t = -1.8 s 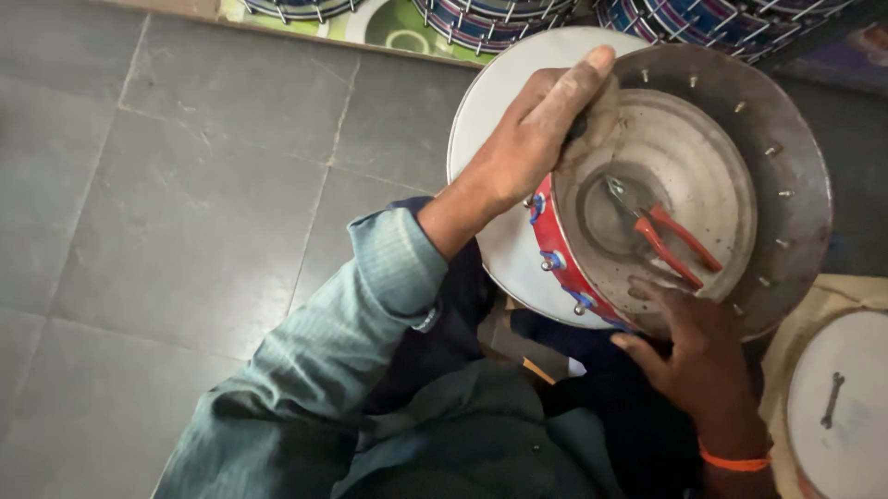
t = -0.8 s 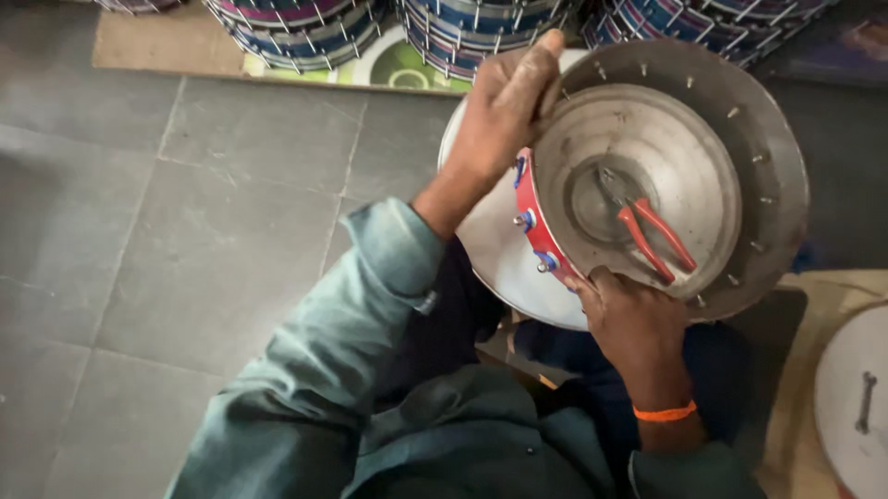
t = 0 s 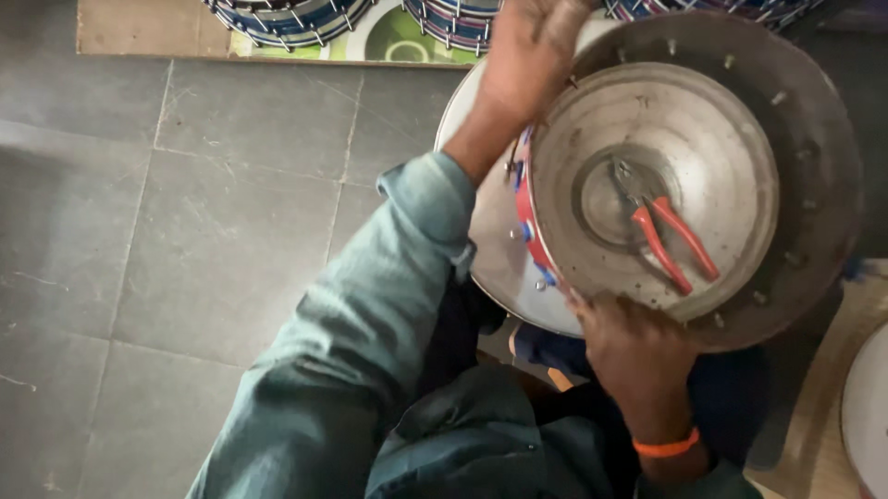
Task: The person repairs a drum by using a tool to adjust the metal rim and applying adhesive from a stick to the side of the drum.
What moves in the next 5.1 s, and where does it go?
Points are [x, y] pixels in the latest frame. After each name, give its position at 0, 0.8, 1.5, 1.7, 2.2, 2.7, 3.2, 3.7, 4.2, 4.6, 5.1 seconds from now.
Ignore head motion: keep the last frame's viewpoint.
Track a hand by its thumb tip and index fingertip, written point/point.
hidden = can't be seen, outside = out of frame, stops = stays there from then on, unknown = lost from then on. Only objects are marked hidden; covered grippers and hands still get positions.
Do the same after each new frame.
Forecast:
red metal drum shell with blue cord: [687, 180] [694, 183] [726, 186] [736, 173] [692, 206] [691, 205] [682, 198] [672, 191] [678, 194] [717, 218] [708, 218]
black-handled screwdriver: [516, 146] [557, 143] [603, 141] [634, 164] [502, 244] [517, 234] [514, 240] [507, 242] [508, 277] [541, 188] [518, 156]
left hand: outside/[591, 28] [604, 132]/[569, 170] [722, 191]/[727, 153] [750, 273]/[761, 223] [520, 271]/[516, 271] [550, 270]/[535, 299] [540, 280]/[529, 295] [543, 291]/[527, 289] [527, 341]/[510, 239] [517, 212]/[531, 196] [509, 150]/[514, 150]
right hand: [573, 302]/[603, 318] [574, 295]/[605, 304] [668, 274]/[677, 286] [711, 288]/[714, 289] [588, 316]/[623, 333] [595, 313]/[621, 316] [548, 300]/[577, 282] [541, 280]/[553, 270] [556, 311]/[579, 312] [633, 291]/[632, 273] [599, 318]/[605, 306]

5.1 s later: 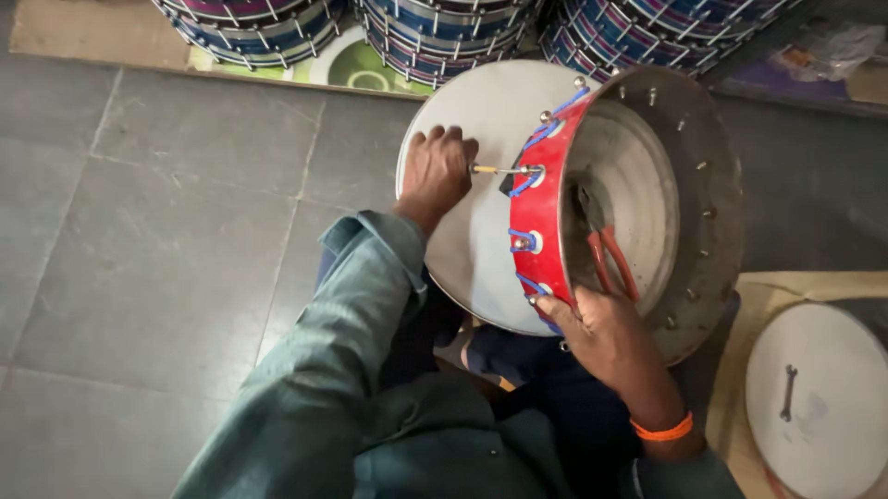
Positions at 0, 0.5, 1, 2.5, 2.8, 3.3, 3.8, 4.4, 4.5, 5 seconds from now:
red metal drum shell with blue cord: [627, 212] [629, 211] [622, 212] [609, 197] [609, 189] [623, 183] [652, 180] [573, 187] stops
black-handled screwdriver: [472, 168] [477, 172] [463, 178] [473, 175] [469, 170] [459, 196] [397, 161] [371, 131] [368, 139] [378, 146]
left hand: [464, 162]/[468, 162] [471, 171]/[483, 168] [487, 181]/[468, 170] [473, 154]/[467, 150] [476, 162]/[462, 160] [471, 223]/[446, 221] [402, 190]/[389, 176] [371, 148]/[364, 124] [367, 150]/[361, 129] [385, 144]/[377, 133]
right hand: [544, 300]/[549, 294] [556, 292]/[565, 277] [531, 299]/[553, 301] [516, 229]/[554, 213] [494, 225]/[550, 194] [515, 224]/[558, 168] [555, 218]/[568, 193] [450, 252]/[446, 206] stops

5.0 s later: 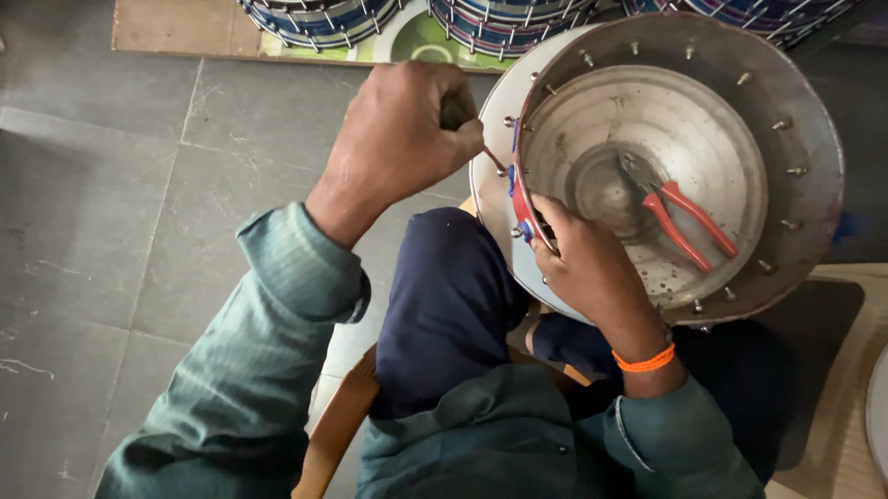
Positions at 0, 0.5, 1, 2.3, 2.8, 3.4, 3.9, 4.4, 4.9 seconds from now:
black-handled screwdriver: [466, 130] [499, 122] hidden hidden [511, 85] [487, 122] [468, 150] [491, 148] [498, 174]
left hand: [474, 127]/[466, 115] [528, 85]/[499, 57] [530, 118]/[506, 104] [536, 179]/[514, 162] [520, 48]/[492, 47] outside/[416, 5] [455, 98]/[432, 105] [520, 103]/[494, 101] [537, 174]/[517, 168]
right hand: [531, 239]/[528, 195] [533, 245]/[539, 196] [593, 300]/[612, 299] [574, 281]/[601, 286] [594, 279]/[612, 289] [575, 272]/[598, 281] [575, 268]/[600, 283] [573, 268]/[598, 282] [607, 287]/[637, 280]

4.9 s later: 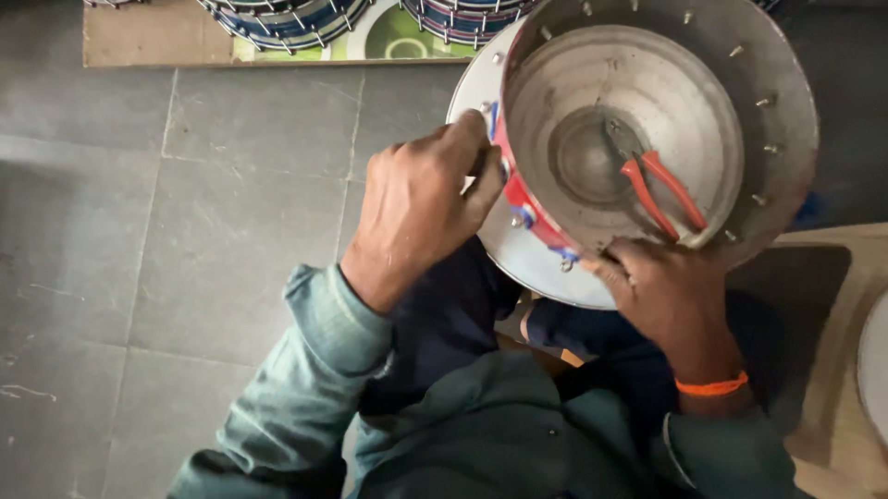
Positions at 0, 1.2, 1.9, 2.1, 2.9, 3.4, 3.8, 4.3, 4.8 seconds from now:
red metal drum shell with blue cord: [656, 130] [667, 157] [647, 189] [645, 183] [618, 95] stops
black-handled screwdriver: [477, 162] hidden hidden hidden hidden hidden [563, 404] [564, 401] [616, 429]
left hand: [499, 155]/[479, 151] [516, 246]/[525, 236] [528, 288]/[526, 267] [521, 289]/[517, 271] [491, 276]/[486, 264] [468, 293]/[464, 280] [461, 289]/[458, 280] [368, 226]/[363, 221] [514, 267]/[503, 261]
right hand: [585, 264]/[614, 254] [587, 257]/[625, 260] [593, 254]/[622, 247] [599, 211]/[623, 210] [778, 359]/[777, 349] [608, 408]/[603, 412] [566, 415]/[566, 403] [550, 390]/[560, 386] [596, 441]/[618, 420]

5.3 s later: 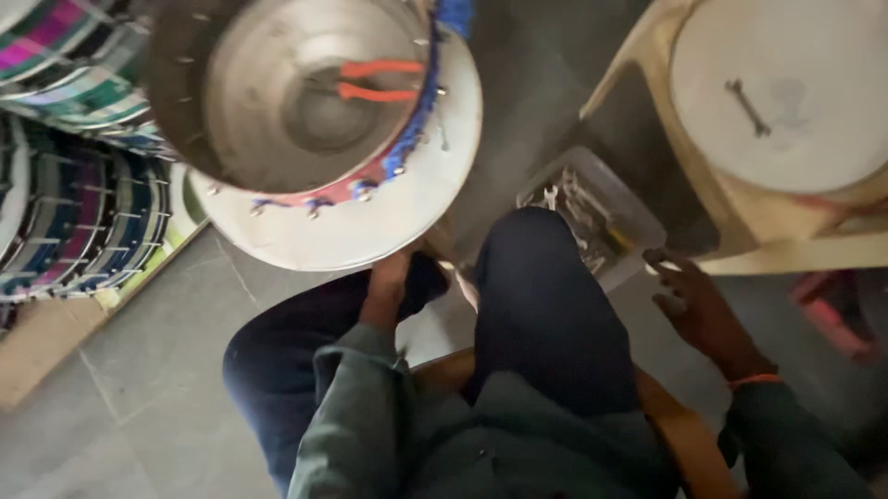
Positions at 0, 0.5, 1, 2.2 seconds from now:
red metal drum shell with blue cord: [294, 90] [294, 90] [294, 90] [334, 123]
black-handled screwdriver: [660, 265] [638, 153] [535, 200] [276, 256]
left hand: [418, 244]/[415, 232] [439, 259]/[442, 252] [428, 298]/[434, 301] [234, 243]/[268, 247]
right hand: [656, 302]/[651, 262] [624, 213]/[629, 171] [543, 206]/[550, 152] [501, 179]/[484, 174]

